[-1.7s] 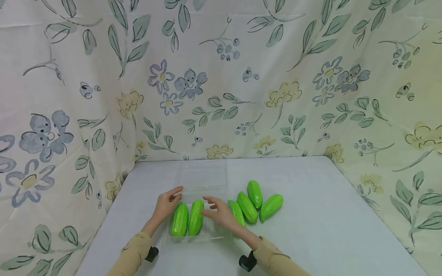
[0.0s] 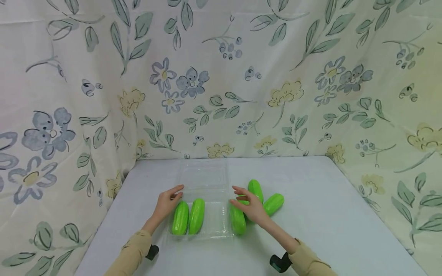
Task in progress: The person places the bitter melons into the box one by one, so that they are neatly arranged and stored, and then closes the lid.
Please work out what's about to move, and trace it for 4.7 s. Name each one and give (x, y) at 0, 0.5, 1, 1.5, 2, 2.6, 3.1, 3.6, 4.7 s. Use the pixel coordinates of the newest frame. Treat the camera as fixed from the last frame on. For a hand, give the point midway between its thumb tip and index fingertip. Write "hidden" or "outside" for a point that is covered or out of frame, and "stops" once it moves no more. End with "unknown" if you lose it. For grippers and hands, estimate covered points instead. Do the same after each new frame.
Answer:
right hand: (231, 196) (251, 187) (272, 183) (282, 189) (280, 195) (277, 197) stops

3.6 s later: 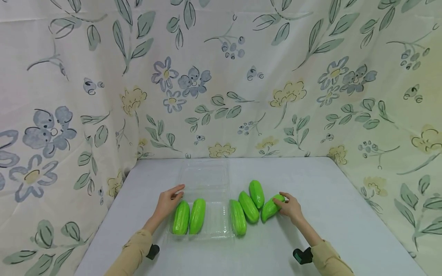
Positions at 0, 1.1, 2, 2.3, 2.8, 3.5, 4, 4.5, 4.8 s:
green bitter melon: (273, 207) (273, 207) (272, 208) (273, 208) (274, 206) (276, 199) (274, 196) (267, 196) (262, 197)
right hand: (278, 198) (278, 198) (278, 199) (279, 199) (281, 197) (283, 190) (281, 187) (274, 185) (268, 186)

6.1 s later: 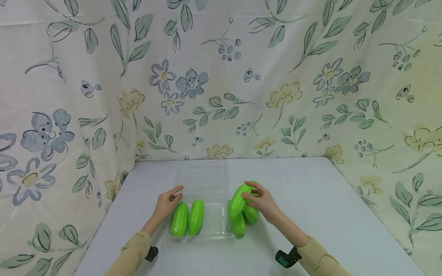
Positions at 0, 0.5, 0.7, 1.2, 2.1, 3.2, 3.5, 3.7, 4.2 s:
green bitter melon: (239, 201) (231, 204) (229, 205) (221, 209) (213, 214) (210, 216) stops
right hand: (243, 190) (235, 191) (232, 192) (224, 196) (215, 202) (210, 205) stops

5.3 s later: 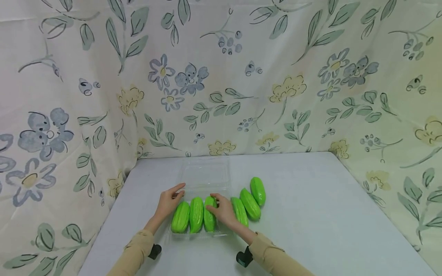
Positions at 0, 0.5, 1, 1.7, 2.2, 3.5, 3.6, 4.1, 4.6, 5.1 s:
right hand: (208, 202) (208, 201) (208, 201) (207, 201) (210, 202) (233, 200) (237, 198) (253, 189) (261, 183) (258, 182)

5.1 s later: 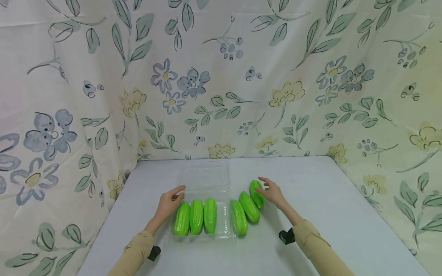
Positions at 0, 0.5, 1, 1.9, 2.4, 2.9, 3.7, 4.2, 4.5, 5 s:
green bitter melon: (257, 194) (257, 194) (257, 193) (257, 194) (258, 194) (257, 194) (263, 196) (267, 194) (267, 191) (267, 189)
right hand: (258, 184) (257, 183) (255, 184) (255, 185) (255, 185) (256, 185) (265, 186) (271, 183) (271, 181) (271, 178)

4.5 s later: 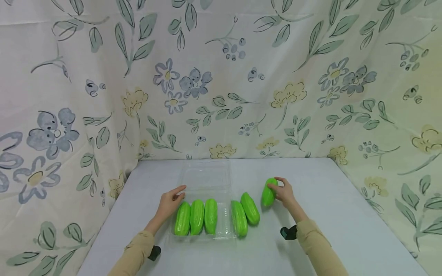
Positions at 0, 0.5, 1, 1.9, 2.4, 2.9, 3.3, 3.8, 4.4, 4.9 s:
green bitter melon: (269, 192) (268, 190) (260, 190) (248, 197) (241, 200) (234, 205) (230, 208) (224, 211) stops
right hand: (272, 182) (272, 179) (264, 178) (250, 185) (244, 187) (237, 192) (231, 194) (226, 197) (222, 199) (218, 202)

